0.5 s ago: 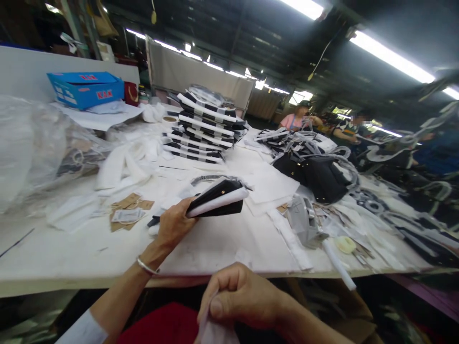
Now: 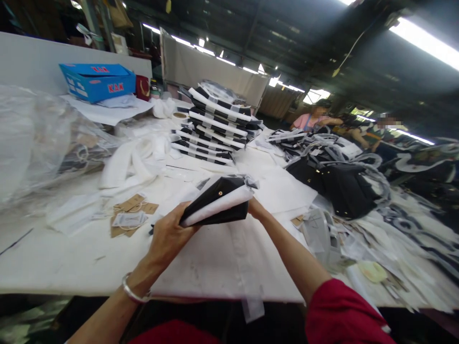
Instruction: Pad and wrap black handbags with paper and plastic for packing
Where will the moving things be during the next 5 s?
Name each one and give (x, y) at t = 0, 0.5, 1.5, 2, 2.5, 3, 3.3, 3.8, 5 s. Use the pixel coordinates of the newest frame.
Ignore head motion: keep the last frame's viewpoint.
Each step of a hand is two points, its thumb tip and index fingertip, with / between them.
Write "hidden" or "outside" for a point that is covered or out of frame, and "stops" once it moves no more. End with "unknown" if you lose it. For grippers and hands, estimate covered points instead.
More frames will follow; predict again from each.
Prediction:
black handbag with white foam padding: (215, 201) (219, 220) (220, 226) stops
translucent paper strip: (239, 313) (243, 272) (225, 307) (222, 306) (217, 313) (246, 205) (237, 237) (239, 258) (233, 251)
left hand: (195, 219)/(193, 203) (200, 235)/(213, 218) (219, 247)/(228, 237) (220, 252)/(233, 240) (221, 251)/(232, 240) (220, 252)/(233, 241) (222, 252)/(232, 240) (220, 252)/(233, 240) (215, 253)/(233, 244)

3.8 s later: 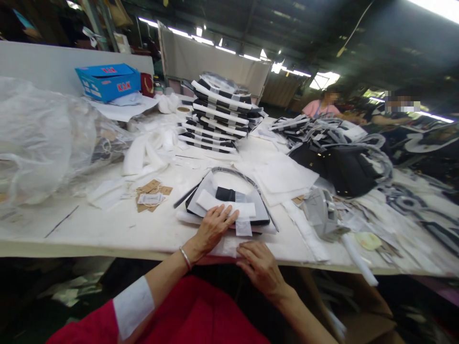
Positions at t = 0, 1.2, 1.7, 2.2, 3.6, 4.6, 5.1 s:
translucent paper strip: (243, 226) (238, 221) (243, 219) (243, 222) (241, 217) stops
left hand: (227, 222)/(238, 212) (223, 223)/(237, 214) (222, 224)/(238, 216) (234, 227)/(241, 221) (235, 227)/(242, 220) (237, 229)/(244, 223) (239, 224)/(239, 224)
right hand: (240, 260)/(235, 249) (246, 259)/(243, 263) (243, 217)/(238, 214) (243, 226)/(239, 221) (247, 254)/(241, 250) (249, 239)/(239, 238) (244, 216)/(247, 223)

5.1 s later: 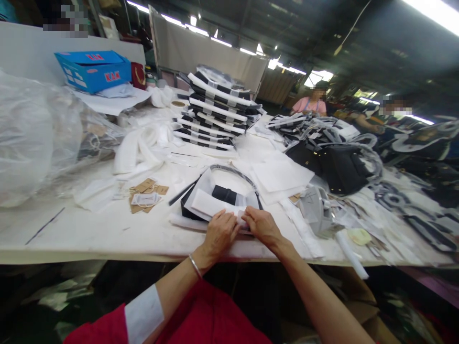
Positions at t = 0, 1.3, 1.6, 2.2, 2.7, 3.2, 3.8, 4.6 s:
right hand: (244, 216)/(247, 223) (282, 199)/(280, 201) (350, 211)/(345, 214) (339, 212)/(338, 218) (338, 230)/(341, 236) unknown

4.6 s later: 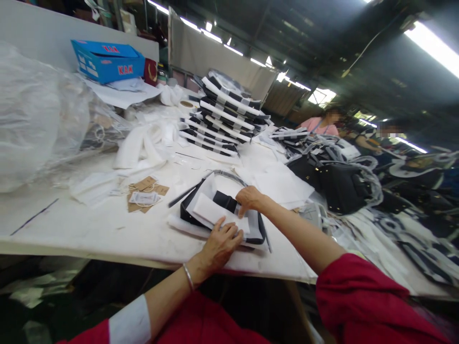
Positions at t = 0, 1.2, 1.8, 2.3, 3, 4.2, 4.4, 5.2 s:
black handbag with white foam padding: (221, 212) (224, 211) (224, 213) (227, 213) (233, 220) (235, 215) (235, 216) (237, 219)
translucent paper strip: (242, 218) (240, 215) (242, 220) (244, 220) (251, 222) (249, 222) (249, 222) (255, 226)
left hand: (237, 241)/(244, 234) (184, 228)/(185, 209) (188, 231)/(191, 198) (194, 216)/(195, 191) (196, 227)/(199, 203) (216, 205)/(217, 201) (220, 205)/(215, 202) (209, 220)/(219, 212)
right hand: (241, 217)/(244, 206) (228, 228)/(227, 217) (209, 227)/(212, 211) (208, 223)/(210, 206) (215, 232)/(209, 213) unknown

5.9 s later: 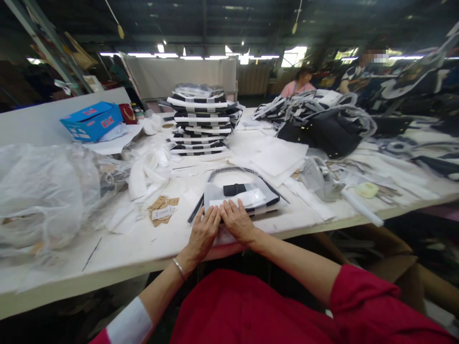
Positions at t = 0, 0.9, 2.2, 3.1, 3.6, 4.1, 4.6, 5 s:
black handbag with white foam padding: (237, 197) (238, 191) (236, 190) (233, 184) (225, 170) stops
translucent paper strip: (255, 197) (257, 190) (254, 190) (248, 179) (234, 164) (230, 165) stops
translucent paper strip: hidden hidden (303, 195) (226, 231) (241, 222) (231, 223) (234, 216) (235, 209)
left hand: (212, 222)/(220, 211) (217, 208)/(225, 201) (217, 209)/(224, 199) (212, 202)/(213, 190) (204, 194)/(201, 184) stops
right hand: (223, 216)/(219, 206) (231, 205)/(224, 196) (324, 203)/(322, 204) (238, 238)/(233, 240) (265, 213)/(264, 203) (243, 198)/(243, 195) (253, 183)/(252, 180) (250, 174)/(254, 176)

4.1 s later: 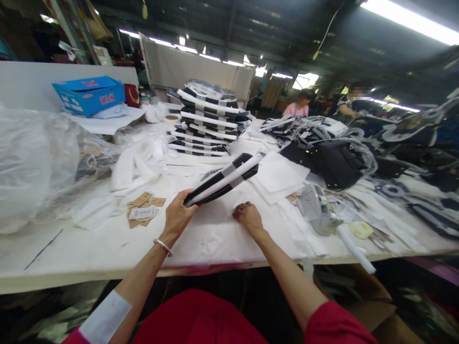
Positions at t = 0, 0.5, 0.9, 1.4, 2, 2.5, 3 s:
translucent paper strip: (219, 239) (223, 231) (226, 224) (224, 228) (233, 227) (253, 233) (249, 228)
right hand: (237, 213)/(237, 210) (250, 199)/(249, 196) (249, 188)/(252, 192) (241, 197)/(244, 193) (254, 179)/(254, 180) (259, 173)/(263, 178) (251, 181)/(256, 171)

